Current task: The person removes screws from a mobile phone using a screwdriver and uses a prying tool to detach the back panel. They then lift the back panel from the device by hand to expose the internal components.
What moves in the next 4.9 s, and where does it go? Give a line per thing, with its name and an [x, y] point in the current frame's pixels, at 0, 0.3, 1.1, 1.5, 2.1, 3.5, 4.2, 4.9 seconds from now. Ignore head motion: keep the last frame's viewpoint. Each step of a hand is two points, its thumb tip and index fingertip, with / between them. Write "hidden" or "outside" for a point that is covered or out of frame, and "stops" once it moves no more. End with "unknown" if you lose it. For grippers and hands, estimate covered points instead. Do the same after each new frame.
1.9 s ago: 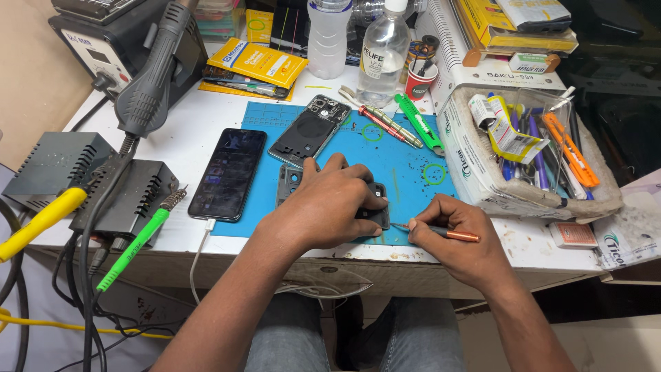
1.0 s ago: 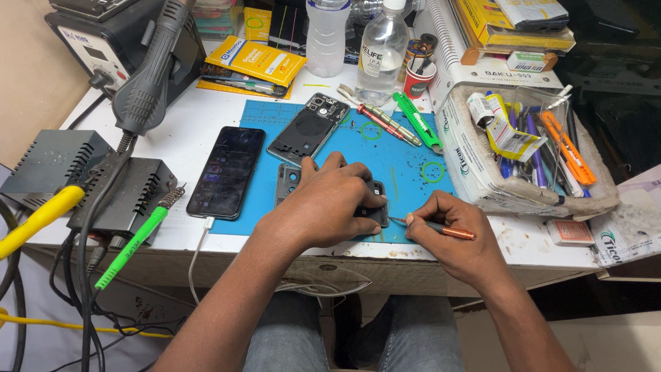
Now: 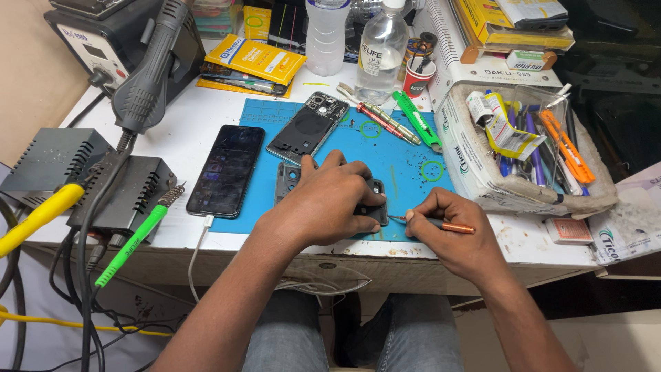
copper-handled precision blade tool: [433, 223] [431, 222] [428, 221] [431, 222] [429, 221] [414, 223] [438, 216] [436, 215]
left hand: [374, 233]/[380, 203] [374, 233]/[380, 203] [373, 232]/[379, 202] [374, 233]/[379, 205] [374, 234]/[381, 203] [373, 235]/[368, 178] stops
right hand: [411, 219]/[416, 225] [410, 216]/[416, 223] [407, 216]/[414, 222] [410, 216]/[414, 222] [408, 215]/[412, 221] [391, 218]/[389, 205] [417, 215]/[418, 200] [560, 151]/[575, 123]

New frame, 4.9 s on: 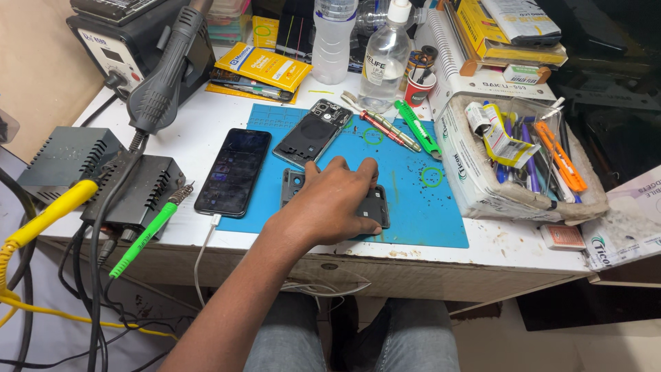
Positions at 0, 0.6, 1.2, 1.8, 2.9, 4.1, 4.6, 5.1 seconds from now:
right hand: [550, 156]/[564, 130] [417, 209]/[414, 201] [411, 221]/[413, 227] [409, 215]/[411, 223] [412, 216]/[414, 225] [408, 212]/[410, 219] stops

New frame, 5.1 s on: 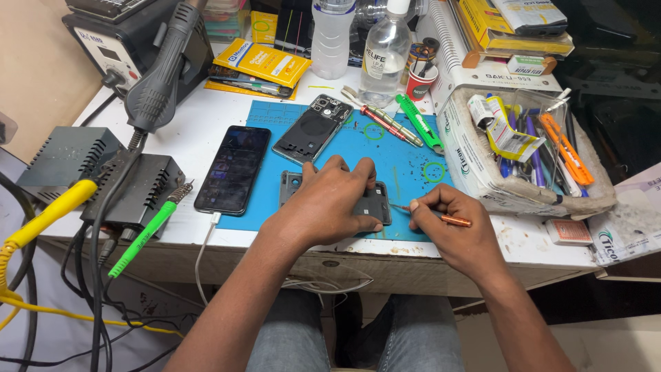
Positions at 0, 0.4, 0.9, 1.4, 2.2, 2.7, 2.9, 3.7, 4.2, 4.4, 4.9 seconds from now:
right hand: [415, 209]/[415, 217] [415, 209]/[417, 218] [413, 206]/[415, 213] [411, 206]/[413, 215] [408, 211]/[409, 210] stops

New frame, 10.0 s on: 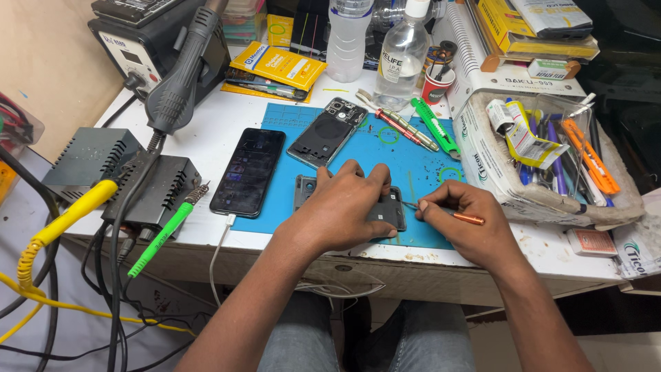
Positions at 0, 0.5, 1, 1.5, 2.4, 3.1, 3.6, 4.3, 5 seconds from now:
copper-handled precision blade tool: [443, 212] [445, 214] [442, 211] [457, 209] [460, 211] [461, 210] [463, 211] [462, 211] [452, 211]
black smartphone with charging cable: [248, 172] [248, 172] [248, 172] [248, 172] [254, 157] [256, 156] [262, 135] [258, 132] [258, 168]
left hand: [392, 240]/[381, 193] [390, 242]/[381, 191] [389, 243]/[379, 191] [292, 175]/[259, 131] [270, 174]/[239, 117] [268, 173]/[233, 101] [278, 157]/[236, 97] [277, 156]/[224, 90] [281, 165]/[232, 126]
right hand: [425, 208]/[422, 209] [426, 209]/[423, 211] [423, 208]/[421, 210] [437, 201]/[433, 205] [440, 202]/[438, 204] [441, 203]/[438, 204] [442, 204]/[438, 205] [442, 202]/[438, 205] [433, 207]/[431, 204]

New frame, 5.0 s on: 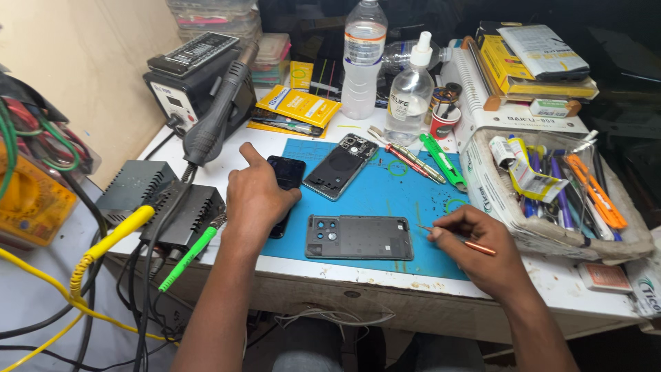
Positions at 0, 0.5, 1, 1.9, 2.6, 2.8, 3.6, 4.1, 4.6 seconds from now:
left hand: [295, 194]/[253, 159] [401, 269]/[388, 200] [395, 272]/[401, 227] [394, 272]/[400, 235] stops

